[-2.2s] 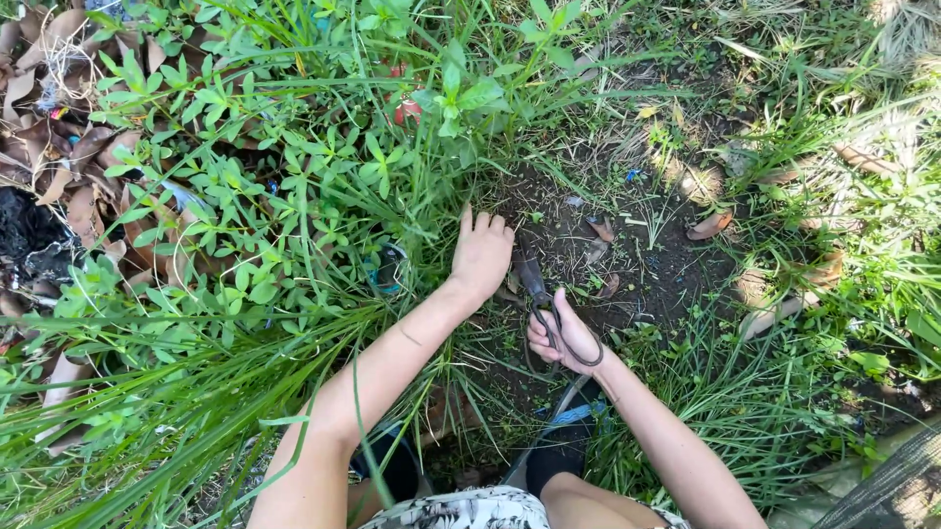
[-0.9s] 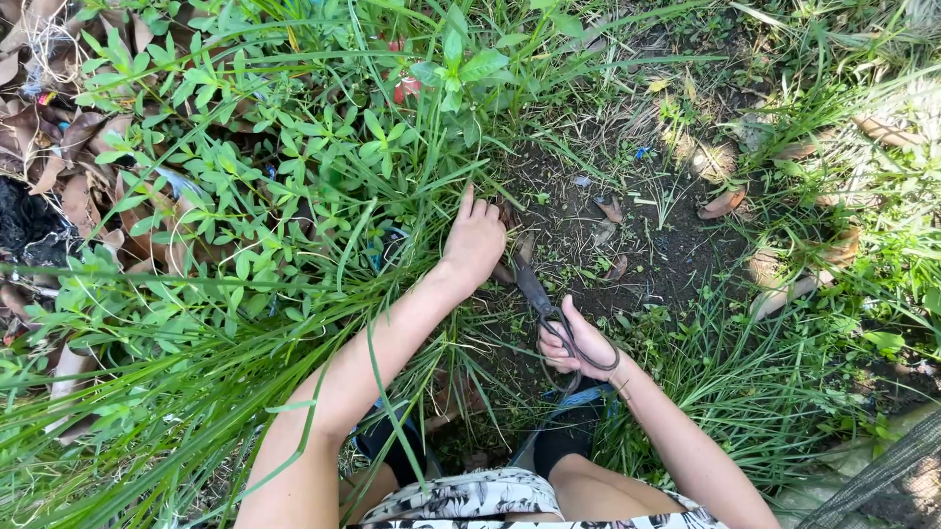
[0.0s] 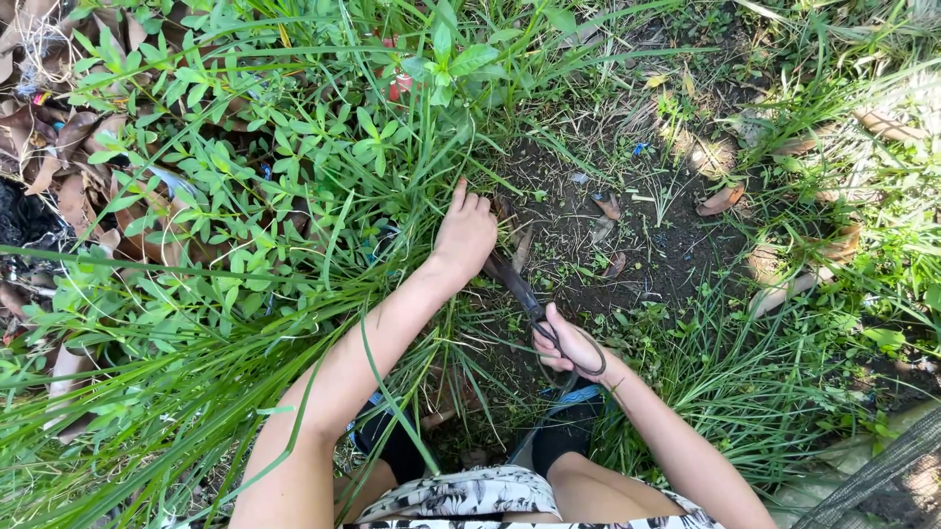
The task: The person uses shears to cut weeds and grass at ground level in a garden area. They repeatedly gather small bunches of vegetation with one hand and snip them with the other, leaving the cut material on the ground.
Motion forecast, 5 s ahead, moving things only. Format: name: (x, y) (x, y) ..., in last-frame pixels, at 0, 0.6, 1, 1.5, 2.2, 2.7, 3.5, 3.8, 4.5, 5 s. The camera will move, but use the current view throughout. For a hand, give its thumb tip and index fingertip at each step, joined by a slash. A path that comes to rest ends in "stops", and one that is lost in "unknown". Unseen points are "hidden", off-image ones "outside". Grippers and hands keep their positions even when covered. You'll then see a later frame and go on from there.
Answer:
dark metal shears: (532, 307) (602, 293) (553, 298) (549, 295) (536, 289) (529, 280) (530, 271) (530, 281) (543, 266) (541, 273)
long curled brown leaf: hidden hidden hidden hidden hidden hidden hidden hidden (560, 181) (568, 211)
left hand: (479, 231)/(482, 221) (476, 233)/(477, 209) (479, 235)/(479, 208) (479, 234)/(479, 206) (486, 221)/(484, 204) (480, 223)/(476, 200) (476, 215)/(474, 191) (478, 214)/(471, 193) stops
right hand: (551, 297)/(549, 344) (626, 287)/(600, 332) (584, 283)/(557, 335) (564, 279)/(560, 326) (563, 269)/(539, 321) (547, 262)/(539, 310) (551, 246)/(535, 297) (547, 261)/(539, 309) (572, 251)/(543, 299) (569, 254)/(549, 304)

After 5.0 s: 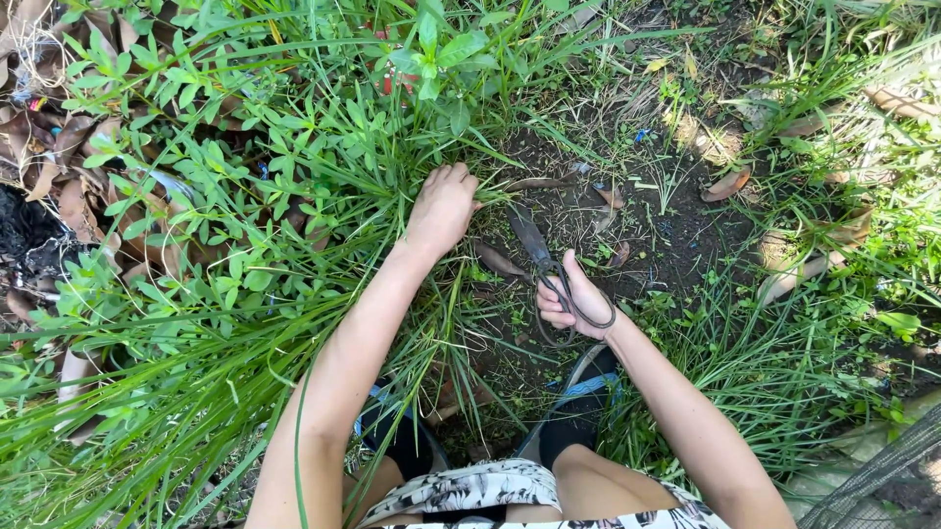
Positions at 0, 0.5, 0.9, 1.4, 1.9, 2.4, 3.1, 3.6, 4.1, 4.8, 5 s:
dark metal shears: (544, 266) (551, 280) (529, 269) (523, 264) (521, 258) (522, 268) (641, 223) (546, 237) (542, 230) (535, 252) (528, 241)
bunch of long green grass: (454, 197) (453, 195) (452, 194) (451, 195) (451, 194) (449, 193) (429, 183) (458, 176) (456, 182) (442, 177) (447, 177)
left hand: (478, 209)/(471, 192) (478, 206)/(472, 190) (478, 201)/(472, 185) (477, 202)/(470, 186) (475, 204)/(471, 188) (469, 204)/(469, 184) (458, 183)/(471, 151) (479, 169)/(485, 166) (495, 195)/(477, 170) (454, 174)/(461, 170) (457, 171)/(464, 167)
right hand: (572, 246)/(553, 297) (578, 265)/(556, 314) (552, 246)/(528, 296) (535, 235)/(528, 284) (535, 231)/(520, 282) (536, 244)/(525, 293) (666, 212)/(627, 255) (575, 209)/(552, 266) (554, 204)/(550, 255) (561, 226)/(539, 282) (548, 211)/(531, 266)

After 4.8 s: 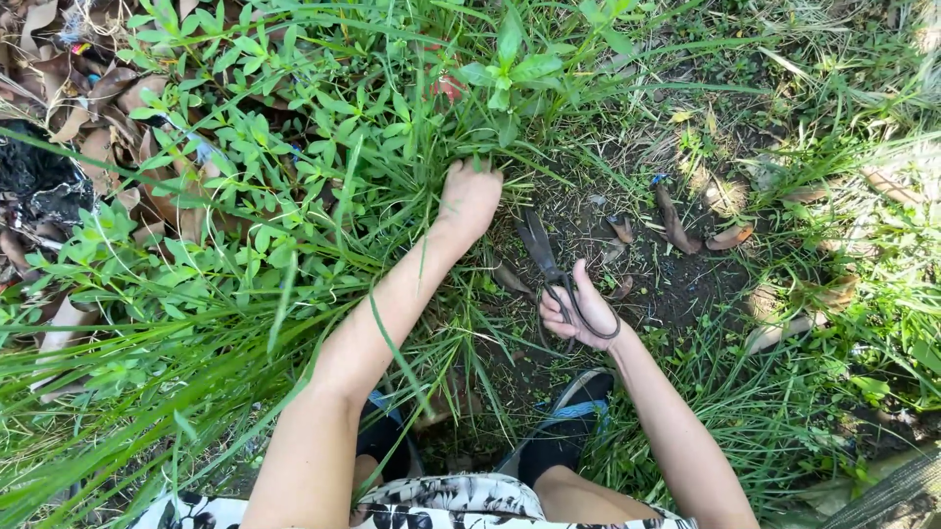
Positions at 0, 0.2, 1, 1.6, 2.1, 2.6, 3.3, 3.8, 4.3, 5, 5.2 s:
dark metal shears: (554, 276) (549, 264) (555, 317) (543, 307) (533, 301) (531, 299) (533, 298) (519, 293) (529, 295) (532, 312) (538, 319)
bunch of long green grass: (475, 190) (479, 190) (474, 226) (472, 224) (470, 213) (459, 202) (458, 210) (453, 213) (451, 211) (456, 232) (456, 232)
left hand: (487, 189)/(494, 186) (490, 187)/(498, 184) (503, 269)/(486, 222) (493, 242)/(495, 224) (490, 231)/(494, 212) (481, 211)/(480, 190) (477, 226)/(476, 202) (468, 214)/(470, 208) (464, 215)/(468, 206) (459, 245)/(475, 226) (459, 244)/(474, 227)
right hand: (584, 256)/(553, 305) (574, 239)/(548, 289) (590, 299)/(567, 355) (573, 285)/(552, 340) (550, 284)/(545, 331) (561, 278)/(537, 331) (557, 277)/(540, 326) (538, 273)/(517, 321) (547, 278)/(534, 323) (555, 298)/(535, 348) (559, 298)/(541, 349)

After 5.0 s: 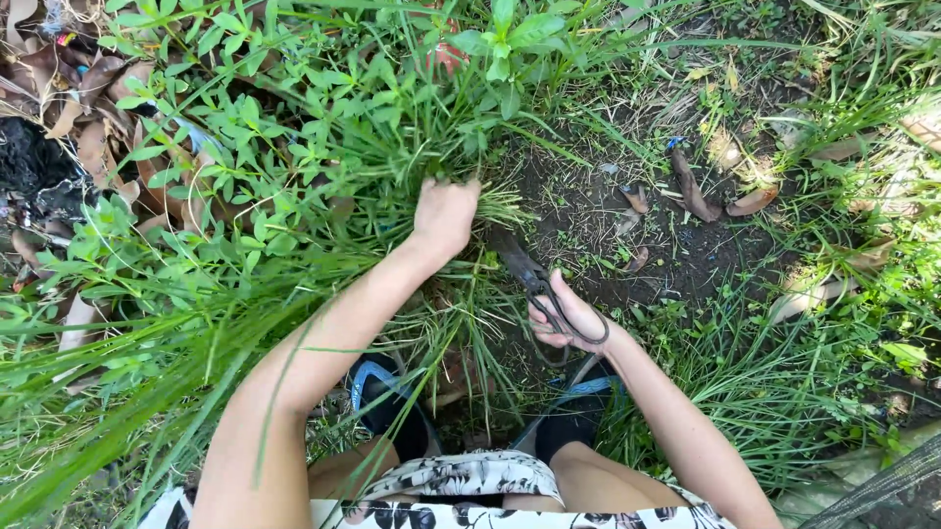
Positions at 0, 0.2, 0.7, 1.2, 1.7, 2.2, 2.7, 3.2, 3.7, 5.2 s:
dark metal shears: (535, 284) (542, 290) (531, 276) (549, 293) (537, 304) (536, 301) (540, 309) (518, 295) (513, 301) (526, 298)
bunch of long green grass: (454, 204) (453, 204) (458, 215) (454, 212) (453, 212) (451, 211) (451, 227) (446, 220) (446, 220) (441, 202)
left hand: (458, 217)/(473, 197) (458, 216)/(472, 198) (466, 233)/(470, 205) (463, 229)/(472, 208) (467, 233)/(469, 208) (470, 234)/(467, 205) (457, 251)/(462, 230) (461, 238)/(463, 219) (460, 238)/(463, 220) (458, 230)/(452, 202)
right hand: (559, 267)/(540, 320) (563, 268)/(546, 321) (545, 259)/(535, 308) (569, 277)/(558, 326) (558, 283)/(543, 335) (555, 280)/(543, 333) (563, 284)/(549, 341) (540, 270)/(522, 323) (524, 278)/(520, 326) (540, 279)/(537, 327)

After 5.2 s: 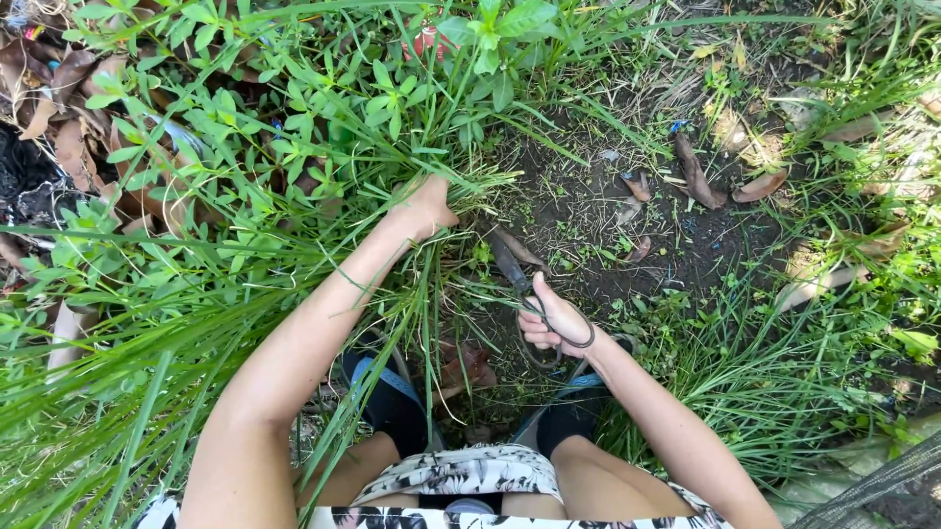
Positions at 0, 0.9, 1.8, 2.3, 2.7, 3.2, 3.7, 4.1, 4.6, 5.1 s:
dark metal shears: (525, 291) (936, 434) (553, 317) (530, 309) (525, 301) (524, 331) (508, 330) (520, 317) (503, 307) (497, 306)
bunch of long green grass: (437, 194) (845, 376) (751, 368) stops
left hand: (455, 222)/(448, 194) (849, 449)/(863, 365) (475, 281)/(462, 252) (451, 264)/(454, 264) (444, 266)/(450, 266) (438, 272)/(437, 267) (436, 266)/(437, 264) (442, 270)/(445, 266) (438, 253)/(436, 243) (435, 255)/(434, 248)
right hand: (540, 271)/(537, 320) outside (575, 313)/(574, 361) (538, 291)/(538, 339) (533, 284)/(540, 329) (537, 321)/(543, 367) (512, 313)/(522, 357) (536, 303)/(535, 350) (518, 286)/(510, 337) (503, 286)/(508, 332)

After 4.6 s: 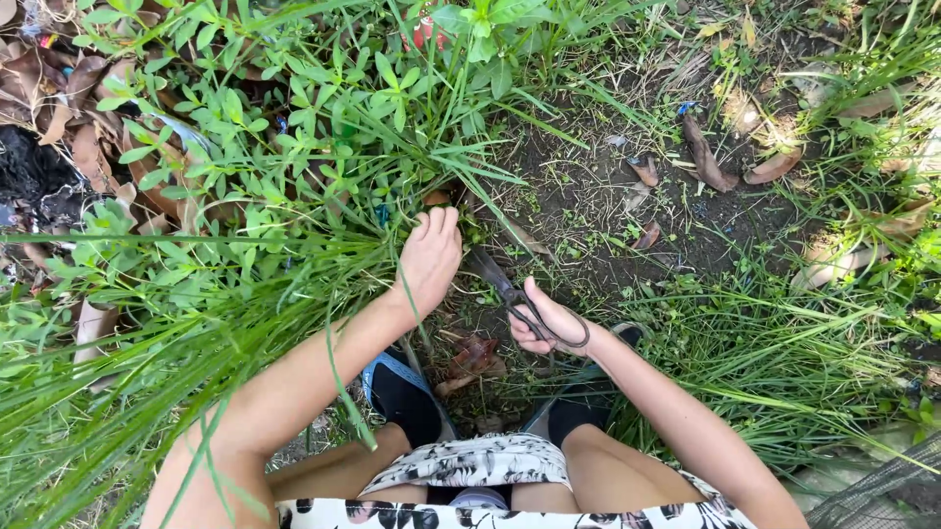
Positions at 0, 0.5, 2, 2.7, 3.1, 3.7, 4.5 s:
dark metal shears: (513, 297) (507, 297) (511, 311) (500, 317) (534, 299) (647, 244) (591, 150)
left hand: (446, 244)/(444, 234) (443, 246)/(443, 239) (432, 271)/(431, 246) (420, 256)/(417, 252) (409, 279)/(410, 262) (469, 249)/(466, 218) (550, 49)/(546, 55)
right hand: (527, 275)/(521, 328) (513, 276)/(519, 322) (520, 290)/(526, 338) (512, 294)/(511, 344) (548, 287)/(542, 331) (673, 242)/(629, 283) (628, 125)/(585, 187)

